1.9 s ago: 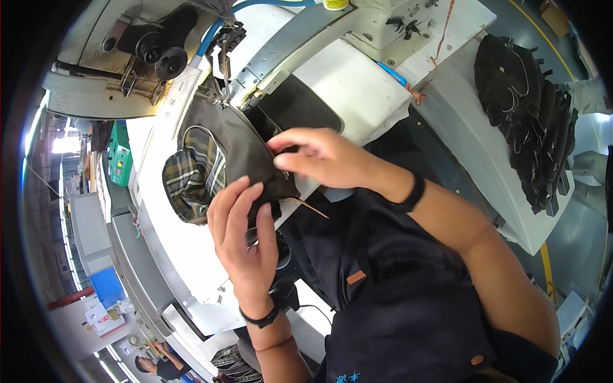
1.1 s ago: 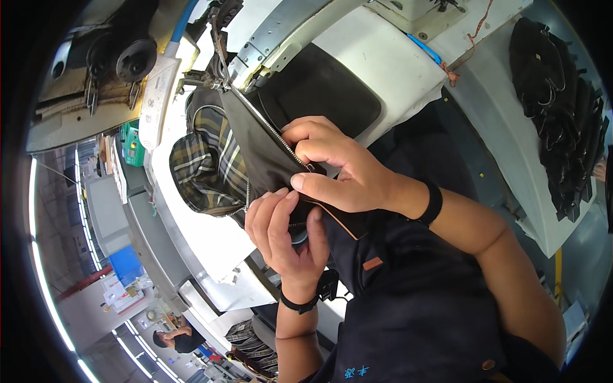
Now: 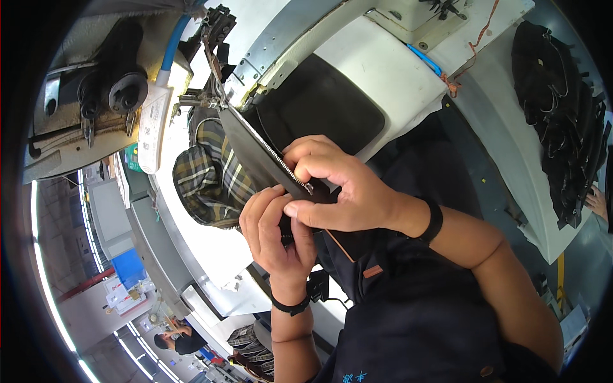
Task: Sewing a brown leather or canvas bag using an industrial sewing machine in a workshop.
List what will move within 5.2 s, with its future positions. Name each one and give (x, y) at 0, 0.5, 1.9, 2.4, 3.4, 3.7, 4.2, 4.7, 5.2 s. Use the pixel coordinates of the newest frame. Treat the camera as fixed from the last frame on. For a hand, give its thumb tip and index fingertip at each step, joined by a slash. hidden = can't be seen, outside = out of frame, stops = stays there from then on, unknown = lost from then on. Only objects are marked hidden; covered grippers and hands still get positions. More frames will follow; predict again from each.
brown zippered bag with plaid lining: (249, 163) (241, 162) (221, 161) (207, 178) (269, 143) (223, 129) (225, 128) (236, 145) (218, 137)
left hand: (298, 208)/(285, 195) (297, 204)/(276, 175) (290, 176)/(259, 139) (278, 162)/(254, 133) (275, 155)/(253, 124) (265, 148)/(248, 131) (255, 151)/(245, 134) (224, 174)/(287, 165) (218, 139)/(242, 149)
right hand: (296, 212)/(304, 191) (298, 199)/(309, 191) (285, 166)/(298, 178) (273, 142)/(278, 154) (259, 109)/(256, 134) (269, 123)/(263, 134) (285, 136)/(282, 130) (285, 135)/(275, 127) (296, 134)/(264, 131)

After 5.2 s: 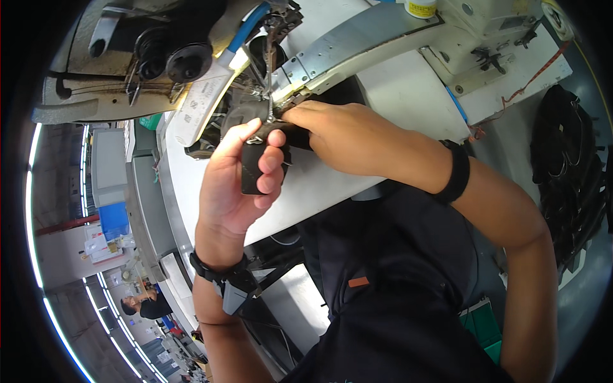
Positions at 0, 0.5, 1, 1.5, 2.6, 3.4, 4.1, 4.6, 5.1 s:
brown zippered bag with plaid lining: (247, 117) (281, 120) (270, 120) (313, 128) (306, 126) (315, 110) (310, 113) (306, 119) (325, 113)
left hand: (247, 119)/(269, 135) (255, 122)/(281, 145) (269, 122)/(318, 140) (293, 152)/(285, 120) (291, 141)/(276, 114) (281, 133)/(282, 117) (281, 130)/(282, 113) (280, 129)/(279, 112) (278, 128)/(277, 113)
right hand: (320, 135)/(291, 123) (339, 117)/(335, 107) (326, 107)/(316, 108) (327, 115)/(317, 101) (323, 104)/(321, 96) (337, 125)/(351, 91) (311, 86)/(311, 71) (284, 67)/(302, 92) (365, 148)/(361, 100)

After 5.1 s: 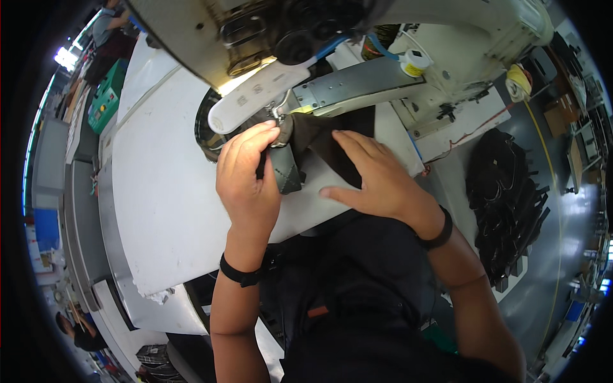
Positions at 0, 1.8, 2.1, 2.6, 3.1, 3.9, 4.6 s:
brown zippered bag with plaid lining: (311, 142) (294, 170) (295, 167) (294, 171) (287, 157) (316, 151) (324, 144)
left hand: (265, 149)/(275, 133) (252, 141)/(254, 121) (252, 139)/(251, 120) (250, 140)/(250, 120) (252, 138)/(254, 119) (271, 147)/(271, 127) (275, 158)/(284, 133)
right hand: (338, 178)/(340, 135) (296, 148)/(286, 154) (299, 138)/(287, 147) (293, 141)/(281, 145) (308, 136)/(320, 134) (334, 134)/(344, 133) (321, 87)/(333, 85)

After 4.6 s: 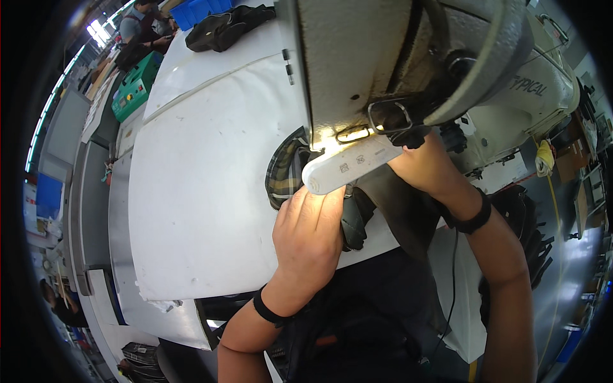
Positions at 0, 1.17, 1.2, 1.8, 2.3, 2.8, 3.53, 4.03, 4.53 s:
left hand: (324, 203)/(340, 181) (318, 195)/(336, 173) (317, 195)/(334, 172) (322, 196)/(332, 179) (329, 194)/(330, 176) (330, 191)/(329, 175) (320, 194)/(333, 174) (321, 187)/(330, 170) (335, 211)/(313, 184)
right hand: (376, 139)/(387, 139) (365, 131)/(384, 143) (365, 131)/(384, 143) (366, 130)/(385, 142) (369, 129)/(385, 143) (372, 130)/(388, 141) (377, 130)/(385, 139) (376, 128)/(383, 135) (378, 143)/(388, 149)

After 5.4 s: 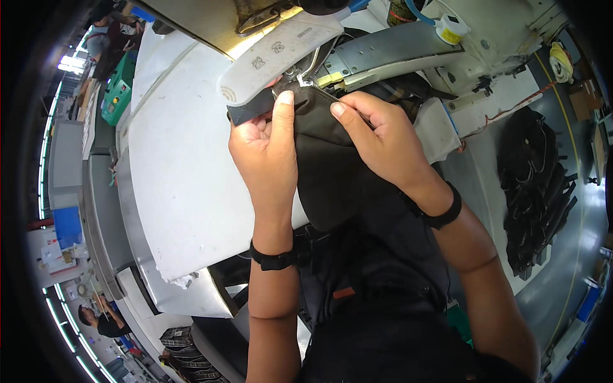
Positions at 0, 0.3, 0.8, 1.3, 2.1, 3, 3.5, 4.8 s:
brown zippered bag with plaid lining: (326, 148) (325, 151) (330, 147) (331, 148) (334, 147) (331, 146) (346, 139) (349, 120)
left hand: (289, 97)/(278, 81) (290, 96)/(281, 80) (290, 95)/(276, 77) (295, 94)/(279, 76) (300, 92)/(284, 76) (303, 93)/(282, 71) (282, 89)/(284, 94) (294, 89)/(280, 73)
right hand: (337, 109)/(343, 117) (337, 110)/(341, 110) (320, 83)/(320, 79) (320, 75)/(322, 72) (323, 71)/(322, 70) (346, 100)/(355, 77) (354, 87)/(384, 94) (350, 68)/(389, 73)

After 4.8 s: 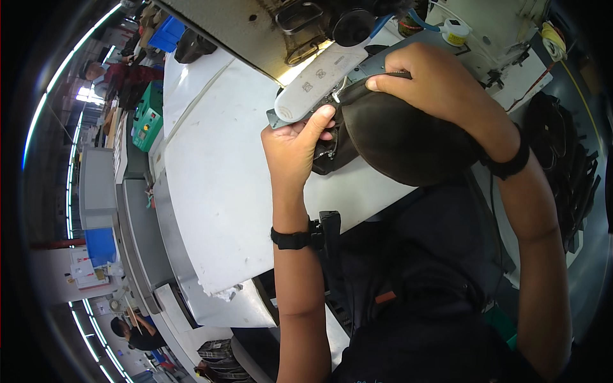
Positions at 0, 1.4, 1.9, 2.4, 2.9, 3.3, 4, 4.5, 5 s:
brown zippered bag with plaid lining: (378, 129) (387, 126) (384, 128) (378, 141) (321, 173) (315, 165) (322, 166) (318, 165) (310, 177)
blue-handled thread snips: hidden hidden hidden hidden (467, 117) (467, 117) hidden hidden (369, 183)
left hand: (327, 106)/(312, 93) (319, 100)/(329, 114) (308, 96)/(327, 115) (280, 119)/(289, 119) (234, 179)/(238, 174) (250, 187)/(252, 179) (290, 191)/(269, 182) stops

